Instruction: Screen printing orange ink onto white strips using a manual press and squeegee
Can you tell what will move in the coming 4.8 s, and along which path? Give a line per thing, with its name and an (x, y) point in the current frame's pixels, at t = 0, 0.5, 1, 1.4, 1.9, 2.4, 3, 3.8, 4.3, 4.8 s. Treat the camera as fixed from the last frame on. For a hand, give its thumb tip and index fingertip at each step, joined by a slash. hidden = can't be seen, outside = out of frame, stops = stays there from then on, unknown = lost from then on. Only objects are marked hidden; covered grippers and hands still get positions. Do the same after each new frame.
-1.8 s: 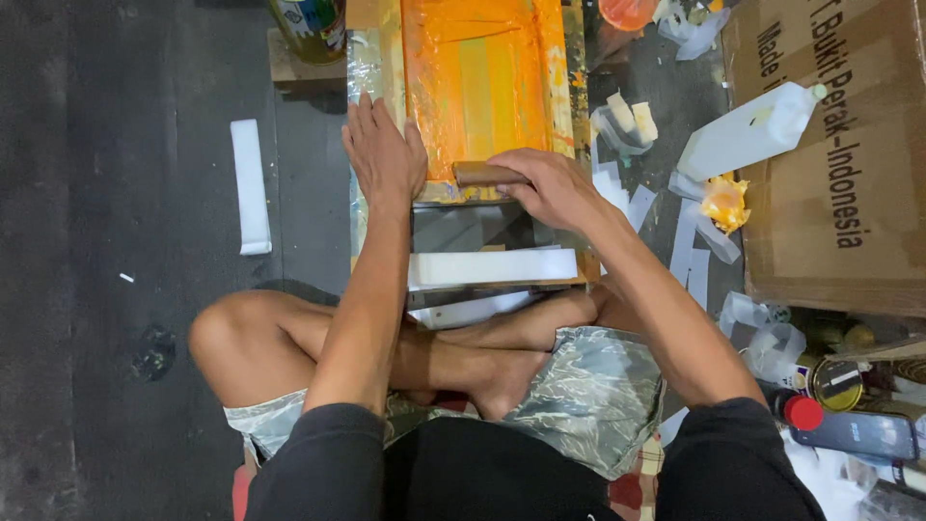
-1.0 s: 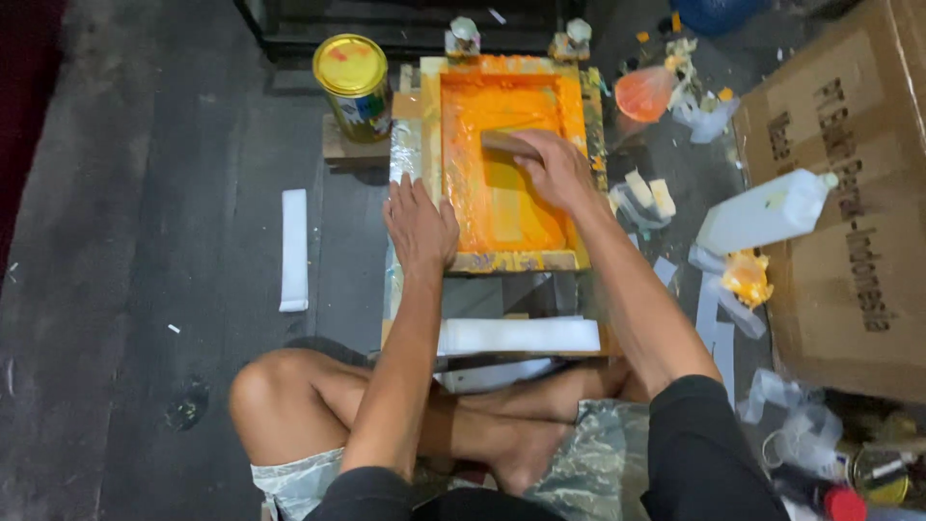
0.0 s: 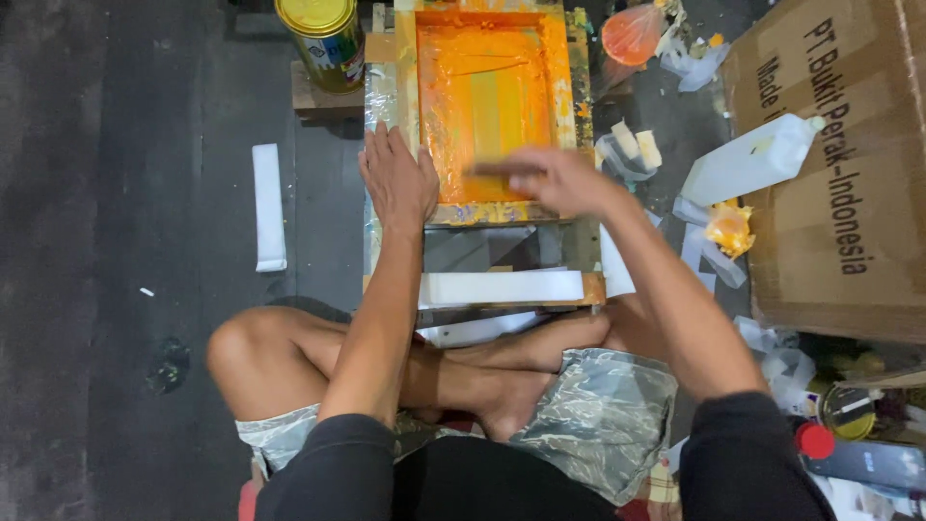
wooden squeegee: (506, 169) (494, 105) (502, 202) (502, 180) (494, 105) (502, 200) (498, 113) (500, 201) (501, 183) (492, 105)
right hand: (516, 185)/(501, 170) (503, 119)/(493, 95) (518, 213)/(500, 190) (516, 188)/(498, 172) (498, 119)/(489, 96) (514, 212)/(499, 189) (513, 125)/(496, 102) (515, 214)/(498, 191) (514, 191)/(497, 176) (501, 122)/(489, 98)

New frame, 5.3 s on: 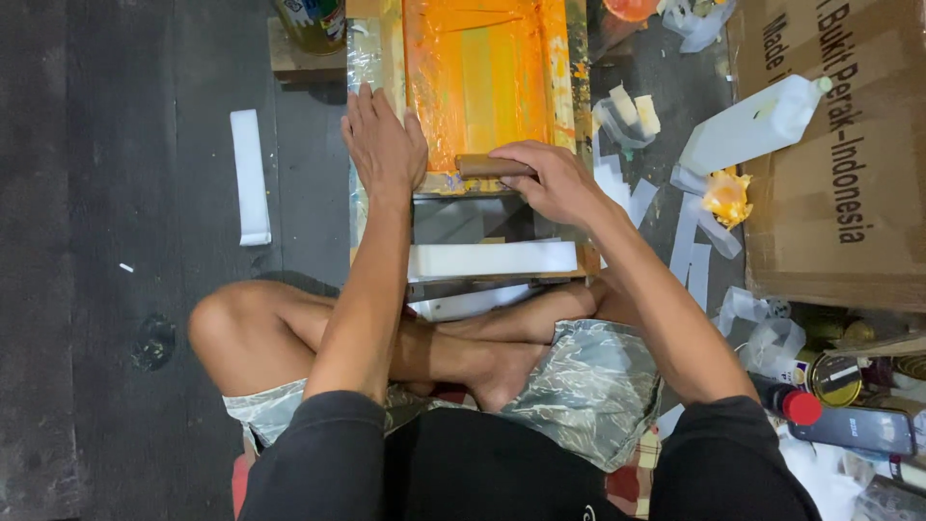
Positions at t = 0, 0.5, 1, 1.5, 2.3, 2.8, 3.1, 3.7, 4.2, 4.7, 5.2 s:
wooden squeegee: (496, 166) (493, 159) (482, 59) (491, 164) (488, 41) (490, 154) (493, 165) (487, 51) (488, 140) (493, 166) (484, 50)
right hand: (511, 179)/(491, 156) (505, 168)/(488, 152) (488, 78)/(477, 51) (503, 172)/(485, 154) (500, 55)/(489, 27) (503, 164)/(486, 142) (507, 177)/(491, 155) (505, 72)/(487, 36) (508, 159)/(486, 130) (514, 180)/(491, 154) (496, 67)/(485, 36)

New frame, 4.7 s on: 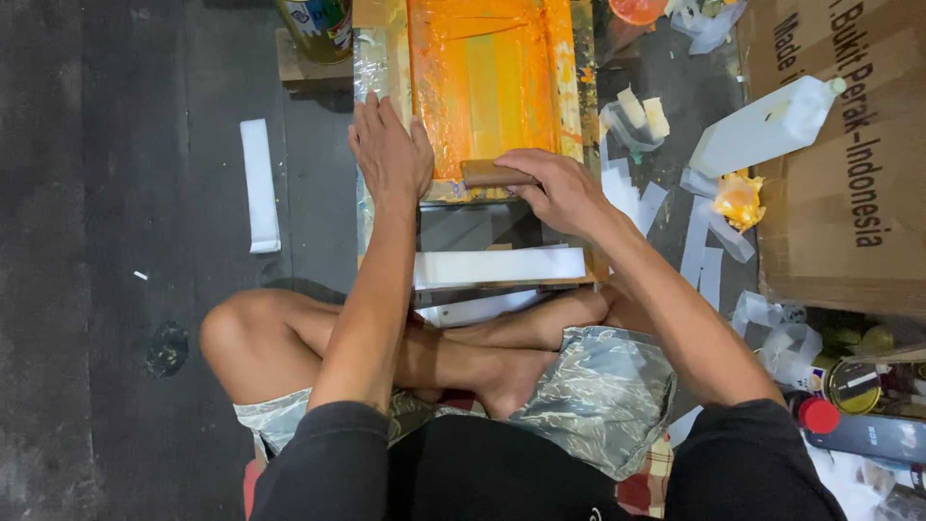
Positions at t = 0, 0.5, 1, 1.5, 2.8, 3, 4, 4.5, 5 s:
wooden squeegee: (499, 174) (490, 58) (493, 151) (499, 169) (499, 168) (500, 164) (478, 56) (487, 92) (502, 149)
right hand: (520, 187)/(498, 161) (502, 75)/(490, 44) (510, 166)/(491, 140) (511, 180)/(492, 163) (513, 180)/(495, 167) (512, 177)/(496, 169) (484, 60)/(487, 48) (499, 103)/(494, 82) (517, 154)/(512, 142)

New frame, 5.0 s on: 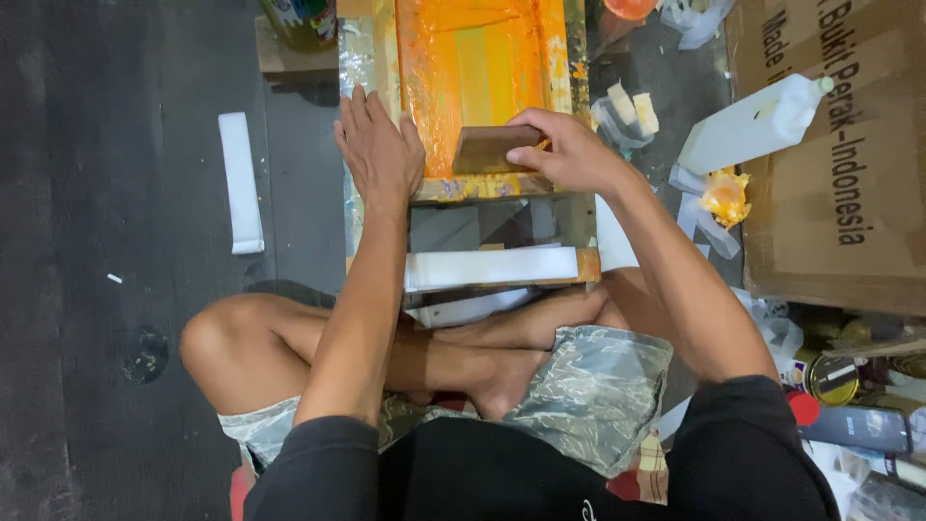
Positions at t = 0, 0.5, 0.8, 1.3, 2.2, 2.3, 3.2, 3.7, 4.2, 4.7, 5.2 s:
wooden squeegee: (496, 148) (481, 47) (484, 39) (495, 169) (479, 20) (482, 29) (488, 124) (478, 17) (489, 142) (557, 120) (552, 123)
left hand: (402, 115)/(373, 92) (401, 118)/(373, 93) (403, 117)/(374, 93) (402, 114)/(373, 91) (403, 118)/(375, 92) (402, 118)/(374, 93) (401, 115)/(372, 93) (403, 119)/(374, 95) (403, 117)/(375, 93) (408, 134)/(374, 114) (415, 204)/(380, 164)
right hand: (512, 153)/(506, 140) (496, 51)/(489, 31) (496, 47)/(496, 29) (509, 182)/(506, 161) (496, 23)/(493, 5) (491, 40)/(493, 20) (507, 119)/(497, 106) (495, 17)/(492, 1) (511, 153)/(501, 134) (559, 137)/(580, 130) (583, 174)/(605, 159)

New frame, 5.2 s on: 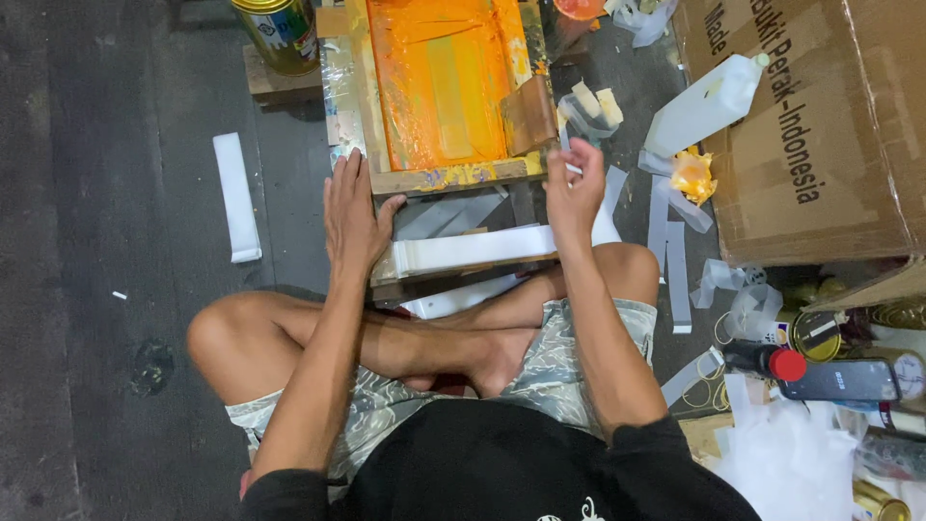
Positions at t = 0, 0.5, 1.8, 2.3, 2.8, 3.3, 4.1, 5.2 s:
wooden screen frame with orange ink: (446, 72) (454, 43) (444, 93) stops
translucent white strip: hidden (457, 150) (400, 133) (236, 185) (246, 180) (266, 190) (264, 193) (229, 188)
stack of white strips: (476, 250) (476, 250) (476, 250) (476, 250) (476, 250) (476, 250) (476, 250) (460, 232)
left hand: (403, 196)/(367, 162) (376, 109)/(350, 77) (347, 178)/(333, 157) (232, 195)/(248, 207) (226, 222)/(237, 229) (228, 215)/(230, 209) (244, 219)/(237, 207) (405, 241)/(390, 215)
right hand: (555, 155)/(573, 141) (487, 213)/(481, 203) (460, 126)/(459, 120) (238, 239)/(223, 244) (239, 193)/(246, 183) (262, 206)/(268, 193) (266, 207)/(261, 192) (464, 220)/(459, 204)

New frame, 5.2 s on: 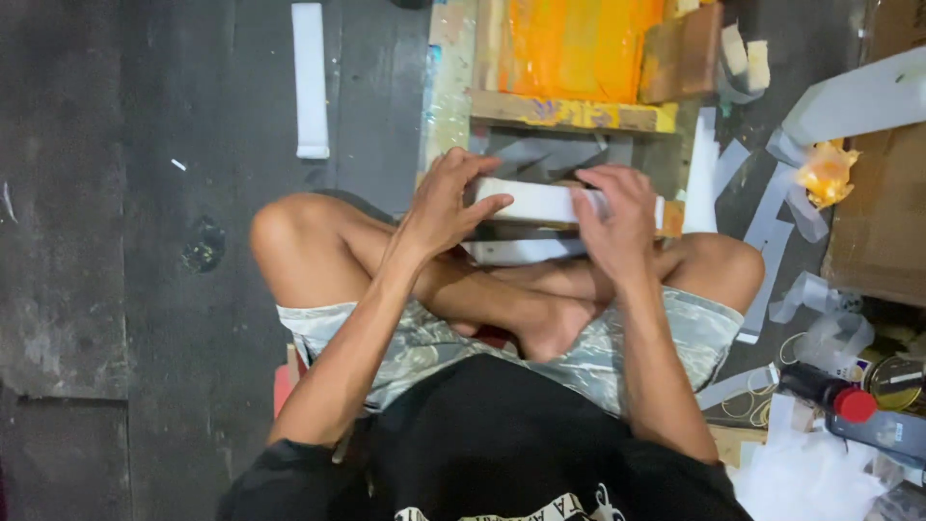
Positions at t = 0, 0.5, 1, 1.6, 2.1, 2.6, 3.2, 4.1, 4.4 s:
stack of white strips: (564, 204) (588, 217) (596, 222) (630, 228) (607, 226) (614, 225) (659, 230) (726, 275) (726, 275)
translucent white strip: hidden hidden hidden hidden hidden hidden (737, 192) (611, 191) (619, 183)
left hand: (507, 199)/(498, 165) (522, 193)/(521, 189) (543, 185)/(533, 193) (580, 180)/(575, 187) (533, 243)/(549, 191) (531, 231)/(548, 190) (506, 178)/(528, 152) (627, 151)/(622, 171) (639, 157)/(614, 187)
right hand: (575, 193)/(577, 175) (579, 196)/(584, 191) (584, 195)/(586, 190) (573, 222)/(618, 166) (614, 244)/(618, 220) (615, 239)/(621, 199) (717, 196)/(676, 192) (595, 193)/(595, 216) (623, 136)/(615, 143)

